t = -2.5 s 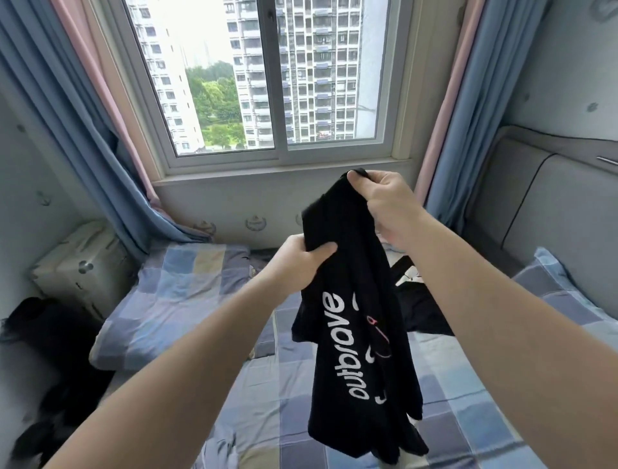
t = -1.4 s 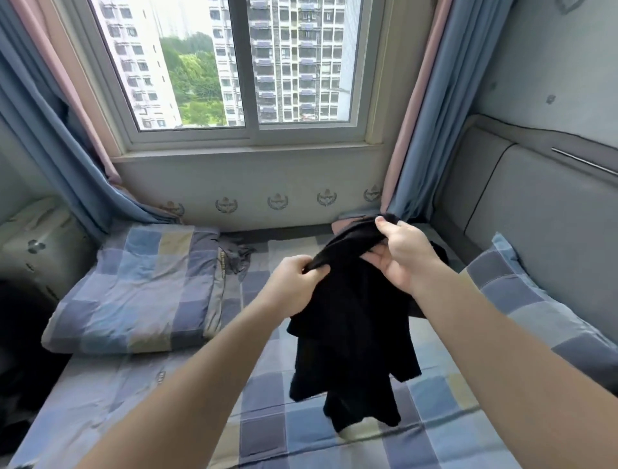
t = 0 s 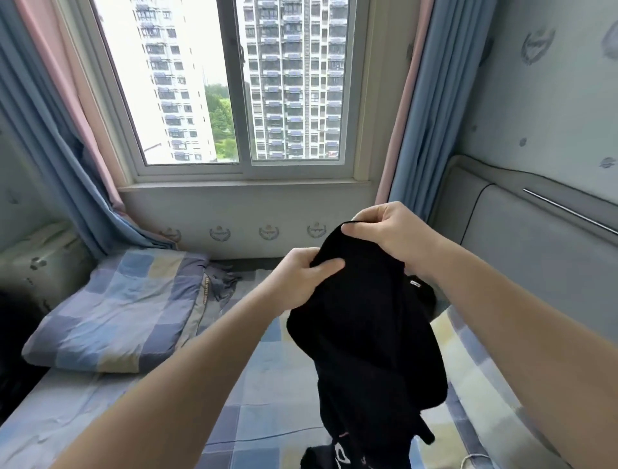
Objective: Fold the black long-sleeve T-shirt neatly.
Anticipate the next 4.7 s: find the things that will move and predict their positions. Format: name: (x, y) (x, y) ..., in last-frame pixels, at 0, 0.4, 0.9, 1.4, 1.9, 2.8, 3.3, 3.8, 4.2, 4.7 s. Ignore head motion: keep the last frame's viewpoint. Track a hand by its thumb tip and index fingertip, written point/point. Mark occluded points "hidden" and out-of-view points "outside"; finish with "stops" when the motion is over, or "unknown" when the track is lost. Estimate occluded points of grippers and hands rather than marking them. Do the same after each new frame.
black long-sleeve T-shirt: (367, 343) (363, 334) (316, 322) (346, 301) (291, 312) (366, 328) (334, 322) (319, 333) (352, 358) (323, 357)
left hand: (340, 261)/(346, 266) (316, 187)/(327, 197) (324, 212)/(322, 215) (301, 236)/(287, 248) (317, 155)/(323, 178) (325, 256)/(316, 266) (290, 211)/(295, 223) (277, 212)/(278, 212) (344, 302)/(339, 305) (329, 235)/(321, 257)
right hand: (341, 226)/(343, 235) (368, 276)/(363, 271) (358, 205)/(350, 222) (388, 171)/(375, 176) (308, 281)/(301, 276) (353, 194)/(342, 207) (350, 239)/(344, 242) (353, 315)/(348, 317) (354, 252)/(345, 258) (323, 324)/(337, 299)

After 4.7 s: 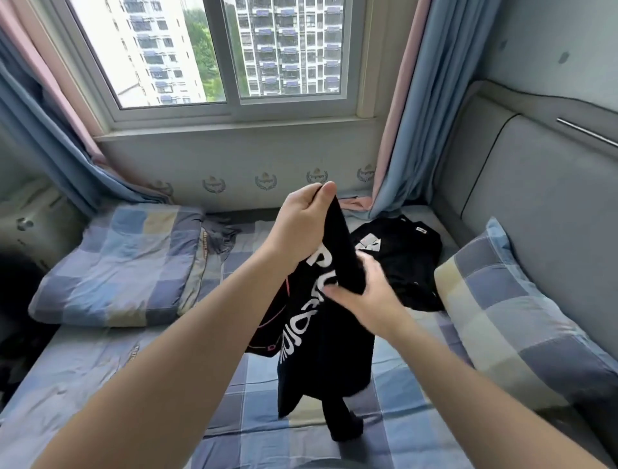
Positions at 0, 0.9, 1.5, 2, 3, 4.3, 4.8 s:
black long-sleeve T-shirt: (326, 324) (375, 292) (311, 323) (330, 305) (297, 322) (229, 268) (139, 258)
left hand: (331, 183)/(322, 210) (321, 260)/(323, 266) (344, 188)/(338, 206) (294, 261)/(292, 257) (268, 250)/(267, 247) (106, 165)/(125, 164) (66, 170)/(74, 178)
right hand: (326, 287)/(341, 257) (417, 167)/(409, 174) (332, 250)/(332, 255) (371, 193)/(351, 199) (369, 178)/(354, 191) (300, 129)/(287, 137) (209, 160)/(236, 148)

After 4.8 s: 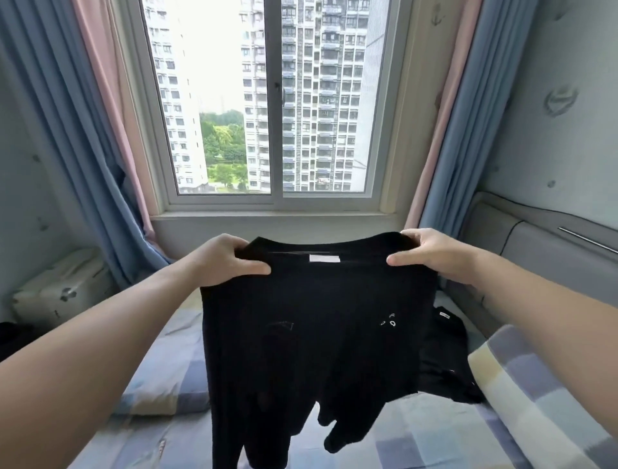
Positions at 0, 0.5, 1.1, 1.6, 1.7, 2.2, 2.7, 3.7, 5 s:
black long-sleeve T-shirt: (314, 338) outside outside outside outside outside outside (361, 467) (392, 459)
left hand: (271, 265)/(260, 269) (227, 341)/(223, 356) outside (280, 366)/(276, 372) (280, 364)/(276, 368) (294, 385)/(293, 384) (361, 446)/(356, 427) (406, 455)/(401, 431) (463, 464)/(454, 448)
right hand: (385, 264)/(384, 252) (464, 323)/(470, 340) outside (450, 355)/(458, 371) (426, 360)/(438, 376) (371, 383)/(368, 385) (416, 444)/(424, 429) (468, 454)/(474, 454) outside/(533, 464)

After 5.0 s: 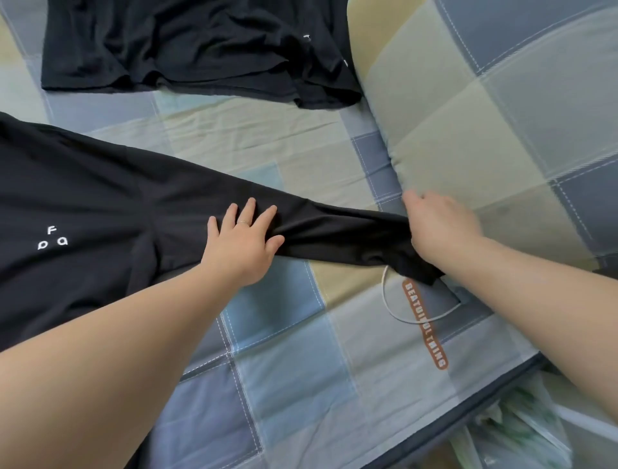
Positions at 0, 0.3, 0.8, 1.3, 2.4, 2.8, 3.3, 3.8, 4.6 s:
black long-sleeve T-shirt: (48, 290) (25, 293) (9, 282) outside outside hidden outside outside outside
left hand: (279, 231)/(270, 201) (253, 236)/(244, 203) (259, 252)/(247, 208) outside outside unknown
right hand: (422, 223)/(412, 208) (284, 229)/(278, 194) (345, 245)/(357, 214) (146, 263)/(151, 213) outside unknown

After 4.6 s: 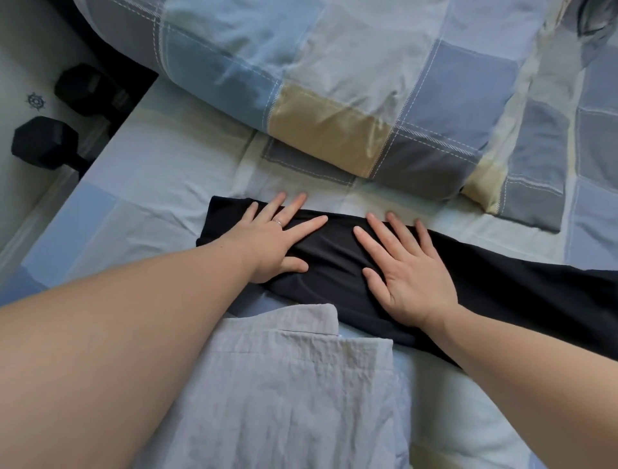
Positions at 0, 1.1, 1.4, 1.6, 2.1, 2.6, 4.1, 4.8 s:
black long-sleeve T-shirt: (502, 295) outside outside outside outside outside outside outside
left hand: (305, 261)/(323, 212) outside outside outside outside outside outside outside
right hand: (367, 267)/(361, 231) outside outside outside outside outside outside outside

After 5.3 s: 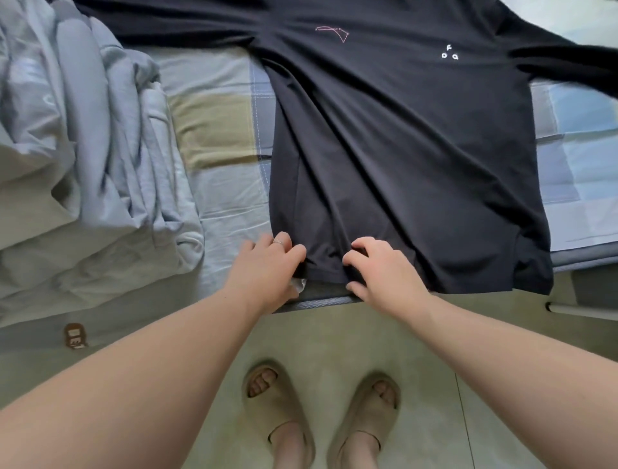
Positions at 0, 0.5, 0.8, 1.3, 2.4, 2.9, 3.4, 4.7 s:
black long-sleeve T-shirt: (406, 140) (405, 139) (401, 144) (401, 117) (467, 86) (484, 64) (501, 36) outside
left hand: (300, 283)/(298, 256) (259, 261)/(257, 257) (224, 280)/(244, 270) (304, 225)/(295, 217) (566, 96)/(578, 60) (577, 96)/(575, 74) outside outside
right hand: (350, 279)/(349, 261) (347, 267)/(345, 258) (360, 275)/(353, 264) (366, 205)/(365, 169) outside outside outside outside

